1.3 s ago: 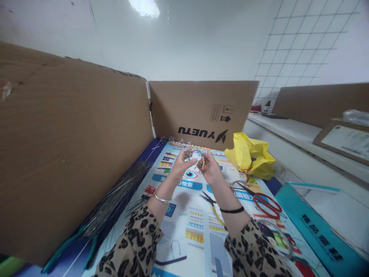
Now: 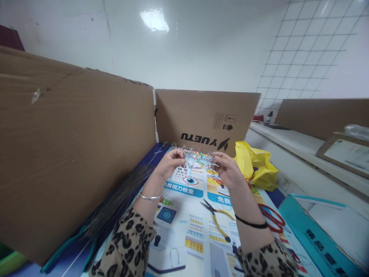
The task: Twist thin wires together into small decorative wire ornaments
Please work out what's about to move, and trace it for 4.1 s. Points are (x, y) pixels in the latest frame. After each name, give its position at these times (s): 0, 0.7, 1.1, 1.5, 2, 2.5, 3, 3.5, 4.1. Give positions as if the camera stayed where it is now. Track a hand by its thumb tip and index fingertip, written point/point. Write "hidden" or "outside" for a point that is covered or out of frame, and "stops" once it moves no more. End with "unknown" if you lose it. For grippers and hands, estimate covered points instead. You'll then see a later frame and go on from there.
left hand: (187, 162)/(181, 158) (201, 175)/(199, 147) (192, 167)/(200, 160) (192, 163)/(191, 149) (192, 158)/(191, 150) (191, 159)/(192, 150) (190, 161)/(192, 155) (184, 161)/(185, 159) (185, 161)/(183, 160)
right hand: (215, 159)/(215, 154) (207, 161)/(207, 158) (203, 163)/(204, 160) (217, 158)/(218, 154) (217, 157)/(217, 154) (211, 159)/(212, 156) (206, 160)/(207, 157) (211, 159)/(213, 156) (212, 161)/(213, 158)

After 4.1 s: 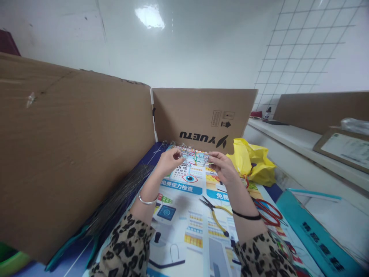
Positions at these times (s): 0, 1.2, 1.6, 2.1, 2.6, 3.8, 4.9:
small twisted wire ornament: (195, 158) (195, 178) (196, 179) (196, 180) (189, 178) (190, 176) hidden
left hand: (183, 159)/(181, 159) (187, 182)/(192, 170) (190, 185)/(193, 175) (188, 183)/(190, 170) (180, 181)/(182, 171) (186, 182)/(183, 175) unknown
right hand: (210, 158)/(210, 155) (204, 178)/(203, 174) (204, 178)/(202, 175) (203, 177)/(202, 175) (199, 181)/(198, 168) (199, 185)/(196, 172) (198, 183)/(195, 176)

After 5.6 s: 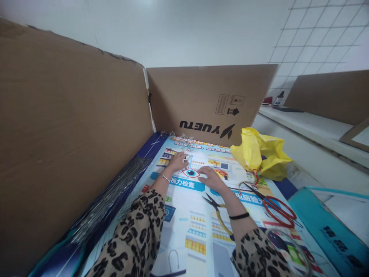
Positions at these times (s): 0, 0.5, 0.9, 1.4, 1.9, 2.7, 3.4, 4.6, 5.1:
left hand: (188, 164)/(188, 156) (192, 174)/(191, 167) (193, 186)/(195, 176) (186, 175)/(189, 173) (181, 172)/(184, 173) (181, 172)/(183, 173) (184, 175)/(185, 174) (182, 161)/(183, 163) (143, 136)/(146, 144)
right hand: (200, 178)/(197, 174) (199, 176)/(196, 171) (195, 168)/(195, 165) (190, 159)/(191, 156) unknown

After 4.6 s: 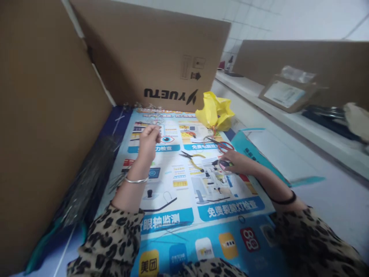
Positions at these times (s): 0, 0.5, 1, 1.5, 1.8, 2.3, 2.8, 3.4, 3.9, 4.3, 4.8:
left hand: (158, 128)/(158, 129) (110, 105)/(117, 114) (116, 106)/(120, 114) (100, 103)/(105, 110) (68, 102)/(75, 108) (64, 103)/(70, 108) (64, 104)/(69, 108) (82, 106)/(86, 111) (142, 117)/(143, 120) (164, 222)/(174, 200) (174, 235)/(172, 220)
right hand: (223, 167)/(220, 162) (195, 151)/(195, 154) (198, 149)/(198, 148) (195, 148)/(193, 148) (196, 148)/(193, 145) (197, 146)/(196, 145) (194, 148)/(193, 148) (189, 167)/(188, 170) (190, 170)/(189, 174) (190, 167)/(190, 169) (206, 149)/(204, 149)

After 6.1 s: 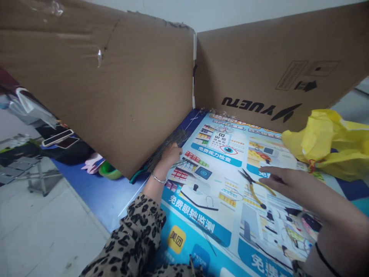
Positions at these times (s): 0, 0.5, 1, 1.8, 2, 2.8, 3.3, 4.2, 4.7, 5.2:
bundle of straight silver wires: (171, 142) (171, 142) (171, 142) (171, 142) (171, 142) (169, 144) (170, 143) (175, 145) (165, 148) (165, 145)
few short wire pieces: (180, 162) (180, 162) (183, 162) (196, 166) (190, 161) (206, 169) (205, 169) (271, 154) hidden hidden
left hand: (178, 154)/(182, 155) (183, 156)/(184, 152) (184, 166)/(184, 158) (194, 171)/(192, 168) (184, 159)/(184, 160) (171, 146)/(172, 147) (169, 144)/(169, 144) (169, 145)/(171, 144) (164, 145)/(166, 146) (173, 149)/(170, 146)

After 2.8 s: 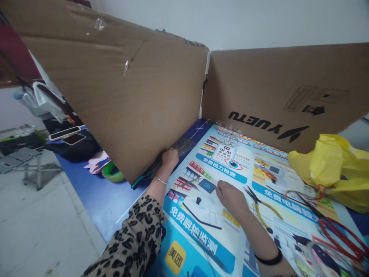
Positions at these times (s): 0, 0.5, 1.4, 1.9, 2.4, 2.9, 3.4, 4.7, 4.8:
bundle of straight silver wires: (176, 152) (177, 151) (181, 154) (171, 156) (172, 153) (179, 148) (180, 148) (179, 147) (178, 143)
few short wire pieces: (210, 182) (209, 182) (279, 175) hidden hidden hidden hidden hidden hidden
left hand: (176, 154)/(176, 155) (174, 152)/(174, 152) (174, 153)/(175, 152) (169, 152)/(171, 153) (177, 157)/(174, 154) (180, 155)/(177, 150) (182, 153)/(179, 150) (180, 152)/(179, 150) (177, 148)/(178, 145)
right hand: (217, 187)/(219, 190) (218, 187)/(219, 189) (291, 185)/(284, 187) (242, 211)/(247, 211) (240, 212)/(234, 209) (236, 212)/(231, 206) (235, 211)/(229, 204) (230, 208)/(228, 202) (230, 208)/(228, 202)

